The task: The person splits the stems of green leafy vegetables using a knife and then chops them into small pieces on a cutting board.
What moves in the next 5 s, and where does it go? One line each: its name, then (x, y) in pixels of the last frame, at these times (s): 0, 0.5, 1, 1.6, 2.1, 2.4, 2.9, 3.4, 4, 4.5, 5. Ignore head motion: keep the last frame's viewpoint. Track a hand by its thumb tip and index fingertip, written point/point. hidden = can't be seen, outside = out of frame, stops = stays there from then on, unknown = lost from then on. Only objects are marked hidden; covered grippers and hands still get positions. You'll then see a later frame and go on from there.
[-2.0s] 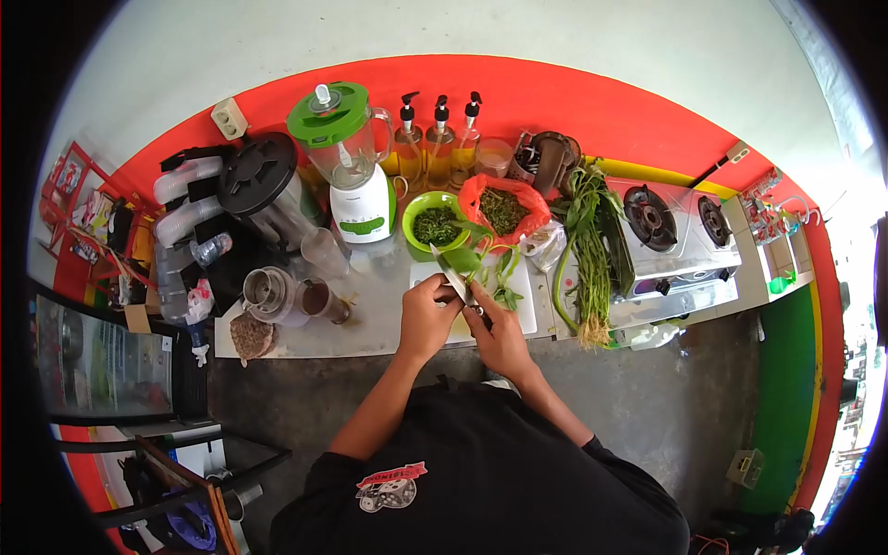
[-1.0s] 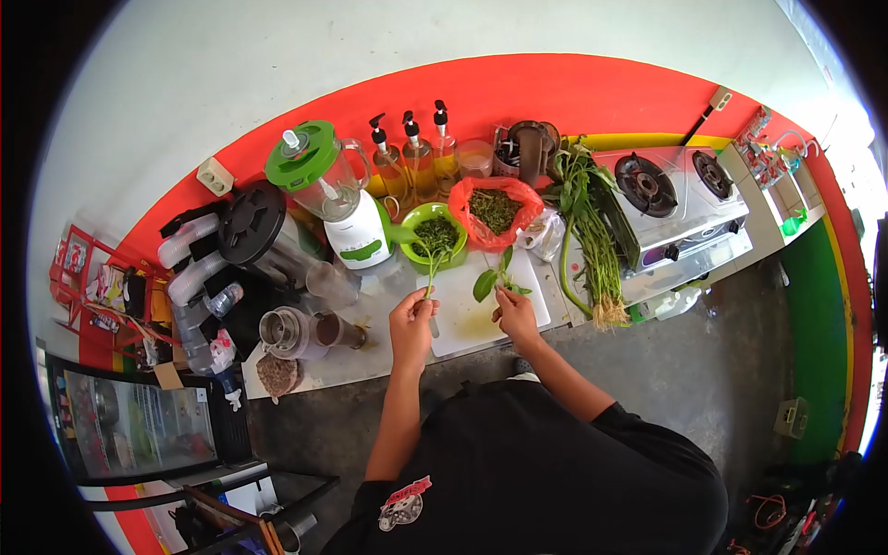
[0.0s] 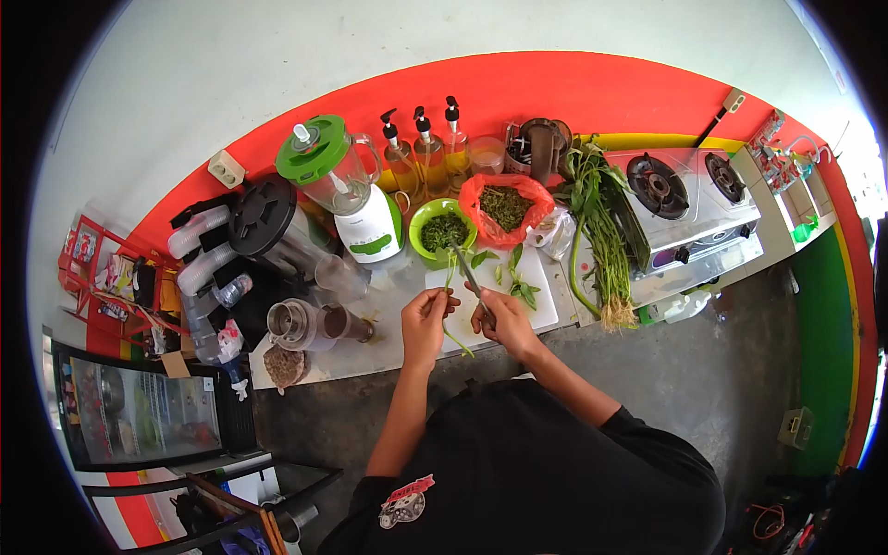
small kitchen knife: (469, 277) (456, 285) (498, 285) (480, 264) (468, 263) (466, 281) (512, 311) (537, 267) (479, 299) (529, 294) (473, 302)
long green vegetable stem: (447, 289) (452, 285) (438, 288) (455, 286) (463, 297) (465, 304) (425, 293) (407, 306) (380, 322) (378, 321) (368, 327)
small pile of green leaves: (520, 284) (520, 284) (520, 284) (520, 284) (520, 284) (520, 284) (520, 284) (510, 279) (460, 291) (472, 299) (453, 300)
left hand: (443, 289)/(452, 289) (457, 296)/(460, 295) (436, 293)/(443, 288) (451, 293)/(457, 288) (456, 304)/(464, 300) (461, 310)/(464, 307) (422, 297)/(429, 289) (404, 315)/(410, 303) (378, 330)/(383, 319) (376, 329)/(379, 316) (364, 331)/(367, 320)
right hand: (487, 289)/(466, 285) (465, 300)/(462, 276) (500, 287)/(493, 295) (496, 271)/(469, 277) (485, 279)/(471, 283) (476, 294)/(477, 284) (505, 311)/(506, 301) (536, 290)/(543, 280) (483, 308)/(480, 290) (525, 316)/(532, 290) (476, 324)/(479, 301)

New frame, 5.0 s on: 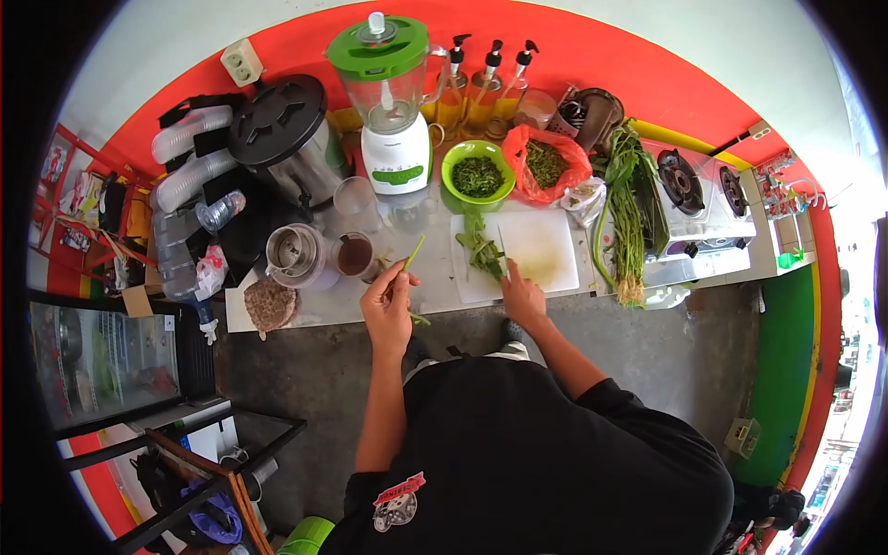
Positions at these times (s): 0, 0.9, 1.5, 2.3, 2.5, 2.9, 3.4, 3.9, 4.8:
small kitchen knife: (502, 254) (542, 243) (587, 240) (552, 253) (546, 255) (538, 250) (561, 241) (564, 253) (532, 244)
long green vegetable stem: (408, 265) (482, 243) (552, 259) (536, 253) (535, 252) (531, 254) (536, 231) (541, 242) (524, 248)
small pile of green leaves: (481, 248) (499, 239) stops
left hand: (403, 270)/(406, 257) (478, 248)/(479, 243) (555, 258)/(555, 252) (534, 249)/(532, 246) (532, 251)/(531, 249) (531, 254)/(530, 253) (539, 229)/(541, 224) (535, 246)/(537, 233) (518, 251)/(526, 234)
right hand: (503, 277)/(508, 254) (544, 266)/(543, 266) (574, 255)/(571, 262) (557, 277)/(563, 278) (550, 278)/(558, 280) (540, 273)/(548, 275) (560, 266)/(570, 269) (568, 278)/(575, 282) (536, 265)/(545, 268)

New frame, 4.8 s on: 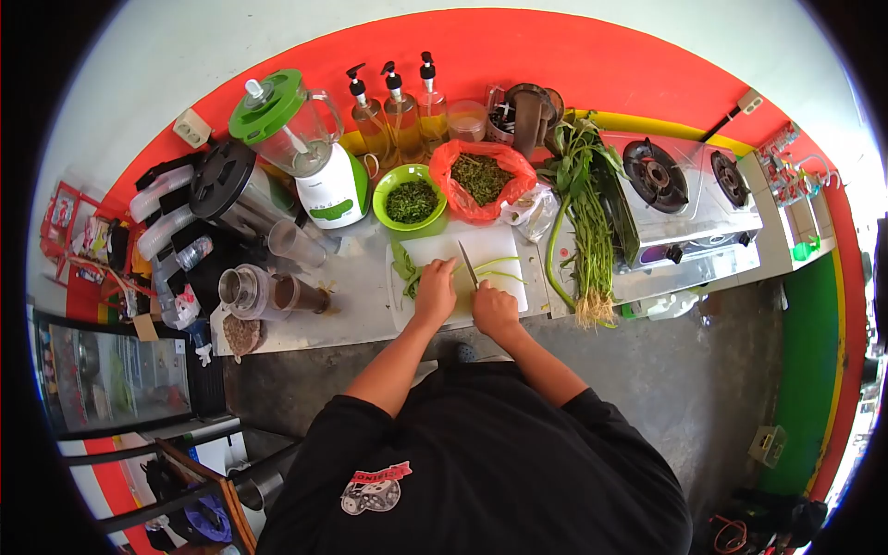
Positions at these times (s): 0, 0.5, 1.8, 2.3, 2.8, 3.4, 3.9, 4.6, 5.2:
small kitchen knife: (469, 266) (462, 267) (432, 302) (426, 301) (405, 291) (415, 286) (435, 277) (449, 276) (453, 285)
long green vegetable stem: (457, 272) (452, 261) (415, 272) (415, 272) (375, 269) (379, 278) (400, 275) (411, 282) (415, 290)
left hand: (451, 276)/(457, 257) (451, 254)/(451, 237) (427, 284)/(428, 271) (420, 286)/(422, 274) (394, 279)/(393, 267) (403, 279)/(395, 271) (420, 276)/(418, 271) (423, 278)/(433, 272) (431, 287)/(441, 285)
right hand: (474, 289)/(486, 291) (459, 286)/(465, 293) (454, 314)/(459, 305) (447, 312)/(452, 305) (424, 301)/(420, 289) (444, 293)/(426, 277) (461, 286)/(437, 269) (469, 277)/(440, 263) (472, 291)/(448, 280)

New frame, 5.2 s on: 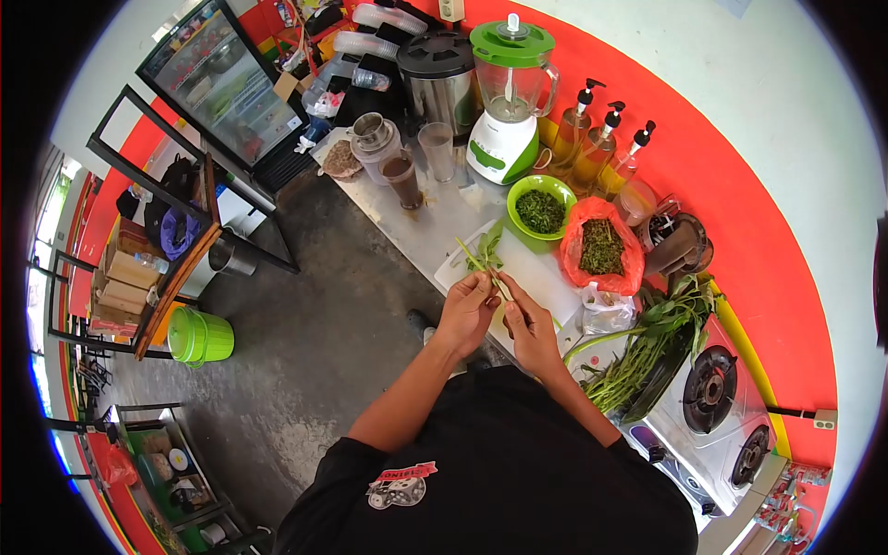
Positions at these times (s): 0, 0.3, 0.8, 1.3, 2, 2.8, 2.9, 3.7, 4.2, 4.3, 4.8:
small kitchen knife: (499, 286) (505, 290) (505, 296) (515, 301) (522, 311) (508, 307) (495, 286) (524, 270) (540, 285) (546, 285) (549, 289)
long green vegetable stem: (475, 259) (486, 267) (490, 279) (501, 285) (514, 306) (506, 318) (510, 302) (495, 299) (495, 282) stops
left hand: (486, 270)/(493, 277) (490, 279)/(502, 278) (486, 278)/(503, 277) (491, 278)/(499, 280) (502, 296)/(514, 296) (495, 289)/(510, 287) (489, 292)/(504, 292) (489, 313)/(484, 312) (506, 286)/(502, 276) (520, 291)/(522, 282) (516, 310)/(522, 306)
right hand: (506, 304)/(501, 279) (510, 300)/(507, 270) (513, 314)/(506, 287) (520, 317)/(515, 290) (518, 316)/(514, 287) (513, 321)/(509, 292) (519, 317)/(518, 288) (536, 295)/(537, 277) (549, 307)/(551, 291) (553, 309)/(555, 292) (556, 314)/(559, 296)

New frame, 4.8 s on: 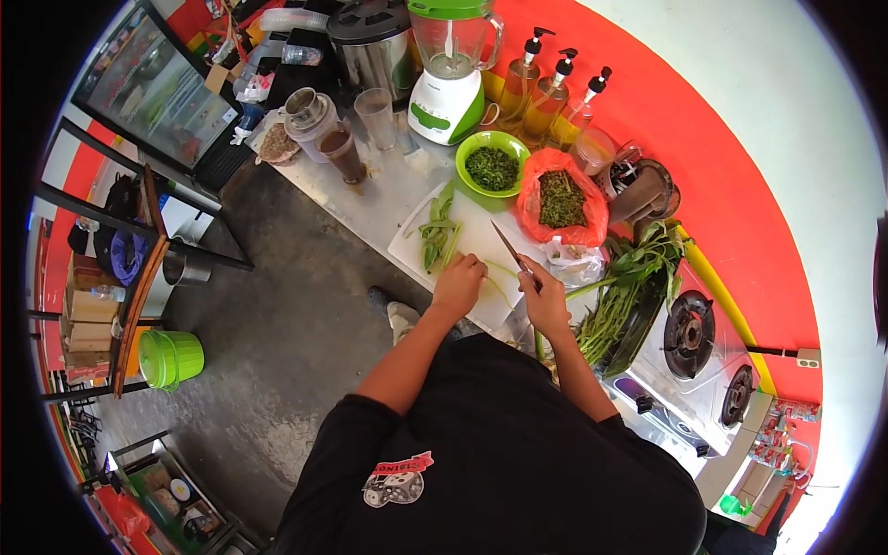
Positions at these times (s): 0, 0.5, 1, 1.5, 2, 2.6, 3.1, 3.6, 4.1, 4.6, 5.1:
small kitchen knife: (511, 248) (429, 270) (413, 281) (419, 276) (432, 271) (453, 274) (458, 275) (463, 279) (466, 275) (488, 257) (505, 242)
cut green stem piece: (495, 284) (380, 241) (371, 254) (381, 260) (410, 256) (421, 254) (430, 251) (440, 253) (451, 254) (482, 247) (521, 232)
left hand: (478, 274)/(484, 270) (408, 261)/(416, 248) (404, 269)/(405, 258) (411, 268)/(415, 257) (418, 266)/(430, 254) (440, 263)/(447, 255) (437, 259)/(442, 258) (445, 266)/(453, 257) (450, 263)/(463, 257) (477, 252)/(496, 249) (501, 246)/(506, 252)
right hand: (522, 275)/(522, 255) (464, 291)/(450, 262) (451, 300)/(434, 272) (454, 296)/(440, 267) (460, 294)/(443, 269) (468, 293)/(457, 261) (475, 294)/(461, 268) (473, 297)/(462, 267) (478, 293)/(468, 263) (498, 278)/(495, 243) (515, 276)/(524, 244)

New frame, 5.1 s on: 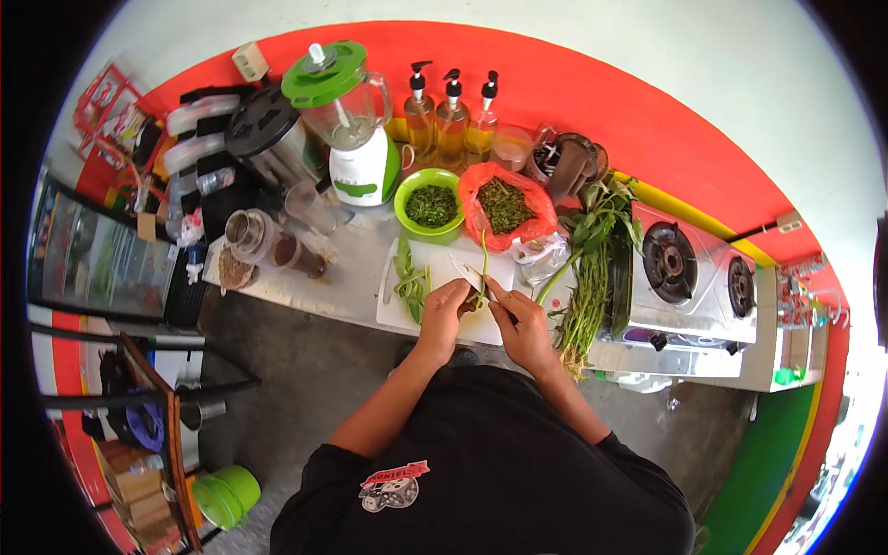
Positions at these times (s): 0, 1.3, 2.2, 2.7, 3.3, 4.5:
small kitchen knife: (473, 279) (444, 291) (497, 342) (474, 308) (410, 298) (512, 338)
cut green stem piece: (483, 269) (436, 312) hidden hidden hidden hidden
cut green stem piece: (485, 292) (485, 292) (487, 289) (454, 264) (410, 257) (516, 312)
left hand: (471, 284)/(478, 286) (427, 323)/(440, 308) (470, 294)/(475, 282) (455, 285)/(461, 287) (416, 280)/(422, 280) (514, 328)/(521, 330)
right hand: (494, 303)/(490, 274) (449, 316)/(459, 294) (494, 354)/(502, 343) (470, 334)/(478, 317) (419, 326)/(426, 297) (506, 360)/(520, 338)

